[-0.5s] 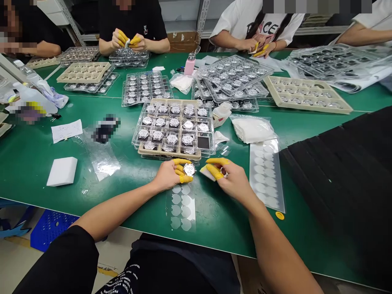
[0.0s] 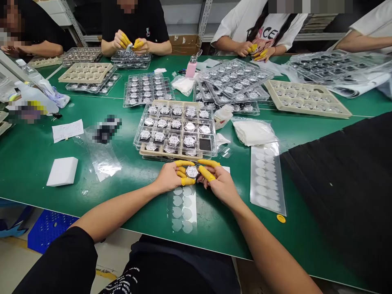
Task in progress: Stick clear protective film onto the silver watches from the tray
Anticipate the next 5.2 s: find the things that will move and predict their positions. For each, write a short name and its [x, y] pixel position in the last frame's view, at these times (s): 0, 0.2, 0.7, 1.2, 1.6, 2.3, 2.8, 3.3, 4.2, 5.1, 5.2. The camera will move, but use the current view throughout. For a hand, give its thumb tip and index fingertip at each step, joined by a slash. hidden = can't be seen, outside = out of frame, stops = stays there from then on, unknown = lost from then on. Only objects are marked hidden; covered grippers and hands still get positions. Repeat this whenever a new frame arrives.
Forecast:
silver watch: [192, 171] [192, 172] [193, 180] [194, 183] [191, 183] [196, 184] [219, 152] [204, 144] stops
small white wiping cloth: [226, 170] [219, 174] [210, 174] [198, 181] [195, 182] [206, 179] [220, 172] stops
metal tweezers: hidden hidden hidden hidden hidden [182, 167] [185, 167] [184, 170] [197, 171] [194, 166] [195, 172]
left hand: [196, 187]/[194, 167] [197, 184]/[194, 166] [196, 190]/[196, 174] [196, 193]/[195, 176] [195, 191]/[195, 177] [195, 192]/[194, 182] [183, 173]/[182, 160] [178, 182]/[183, 175] [190, 190]/[193, 180] [192, 176]/[193, 175] [191, 173]/[192, 175]
right hand: [199, 169]/[198, 171] [217, 172]/[217, 170] [214, 173]/[209, 172] [202, 180]/[200, 180] [201, 186]/[198, 188] [208, 178]/[205, 170] [221, 150]/[225, 145] [224, 136]/[223, 133] [204, 166]/[204, 168] [200, 171]/[201, 169] [215, 157]/[217, 155]

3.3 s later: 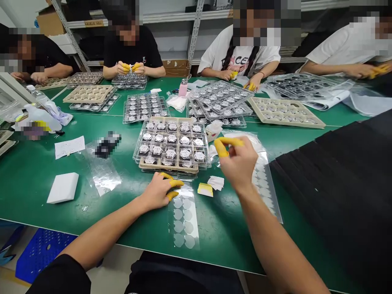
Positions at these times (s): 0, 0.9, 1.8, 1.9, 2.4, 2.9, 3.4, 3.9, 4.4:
metal tweezers: [183, 181] [195, 182] [192, 177] [193, 183] stops
left hand: [178, 193]/[183, 186] [189, 201]/[192, 190] [190, 187]/[192, 185] [190, 184]/[191, 186] [191, 187]/[192, 190] stops
right hand: [217, 149]/[216, 146] [201, 176]/[201, 178] [198, 181]/[199, 179] [210, 168]/[212, 166] [201, 157]/[204, 155] [201, 160]/[205, 157] [201, 159]/[202, 154] stops

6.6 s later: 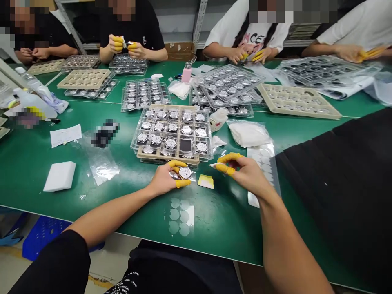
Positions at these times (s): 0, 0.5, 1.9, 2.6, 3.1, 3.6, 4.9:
small white wiping cloth: [216, 165] [188, 174] [185, 175] [194, 172] [217, 116] [219, 114] [229, 108]
right hand: [208, 168]/[211, 166] [189, 173]/[189, 173] [191, 177]/[187, 177] [200, 172]/[194, 170] [225, 110]/[224, 109] [230, 107]/[230, 105] [236, 105]/[235, 103]

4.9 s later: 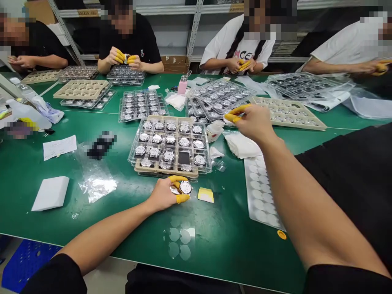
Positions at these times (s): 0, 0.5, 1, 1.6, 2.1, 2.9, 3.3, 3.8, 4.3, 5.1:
silver watch: [186, 188] [186, 189] [186, 189] [185, 188] [184, 188] [190, 200] [187, 192] [190, 200] [188, 193] [187, 190]
small white wiping cloth: [226, 121] [218, 126] [218, 126] [188, 190] [189, 190] [202, 197] [205, 189] [217, 180] stops
metal tweezers: hidden hidden hidden hidden hidden hidden [194, 186] [189, 186] [198, 193] hidden
left hand: [189, 200]/[187, 182] [188, 200]/[188, 183] [189, 201]/[188, 183] [188, 200]/[188, 182] [189, 201]/[187, 182] [190, 206]/[194, 193] [188, 200]/[189, 185] [190, 205]/[194, 195] [188, 201]/[190, 187] [191, 203]/[190, 184]
right hand: [233, 119]/[231, 116] [227, 123]/[224, 119] [227, 120]/[227, 118] [192, 189]/[188, 188] [195, 187]/[191, 187] [211, 188]/[206, 182] [209, 187]/[207, 183] [200, 194]/[198, 193] [202, 193]/[199, 194] [191, 191]/[192, 190]

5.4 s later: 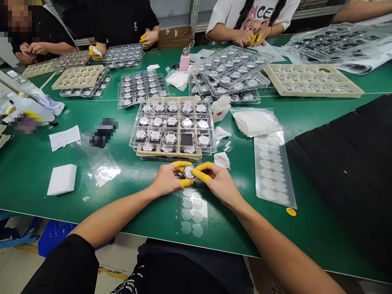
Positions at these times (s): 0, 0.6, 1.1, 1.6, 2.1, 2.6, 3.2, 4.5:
silver watch: [189, 172] [190, 173] [190, 172] [191, 174] [191, 174] [189, 141] hidden [186, 139]
silver watch: [171, 138] [171, 138] [171, 138] [171, 138] [171, 138] [171, 138] [181, 147] [185, 172]
right hand: [192, 172]/[194, 172] [191, 172]/[193, 172] [205, 161]/[203, 166] [186, 177]/[190, 177] [194, 171]/[195, 175] [190, 136]/[194, 134] [180, 146]/[189, 142] [195, 173]/[186, 174]

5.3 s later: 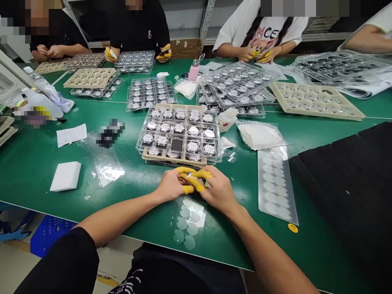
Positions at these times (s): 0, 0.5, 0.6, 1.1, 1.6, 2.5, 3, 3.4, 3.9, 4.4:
silver watch: [187, 178] [195, 183] [197, 188] [200, 196] [192, 178] [192, 179] [193, 180] [194, 180] [196, 181] [178, 145]
metal tweezers: hidden hidden hidden [203, 181] [211, 186] [206, 181] [204, 179] [203, 180] [203, 183] [202, 185]
left hand: [198, 192]/[195, 172] [195, 193]/[198, 179] [196, 193]/[200, 182] [199, 201]/[203, 189] [198, 192]/[195, 174] [196, 194]/[195, 174] [197, 191]/[195, 174] [195, 195]/[196, 176] [198, 196]/[198, 175] [201, 196]/[198, 174]
right hand: [198, 177]/[195, 177] [205, 180]/[203, 178] [206, 180]/[204, 181] [212, 176]/[210, 178] [210, 176]/[210, 174] [197, 180]/[197, 178] [216, 170]/[217, 164] [189, 186]/[192, 182] [202, 177]/[200, 183] [178, 137]/[179, 136]

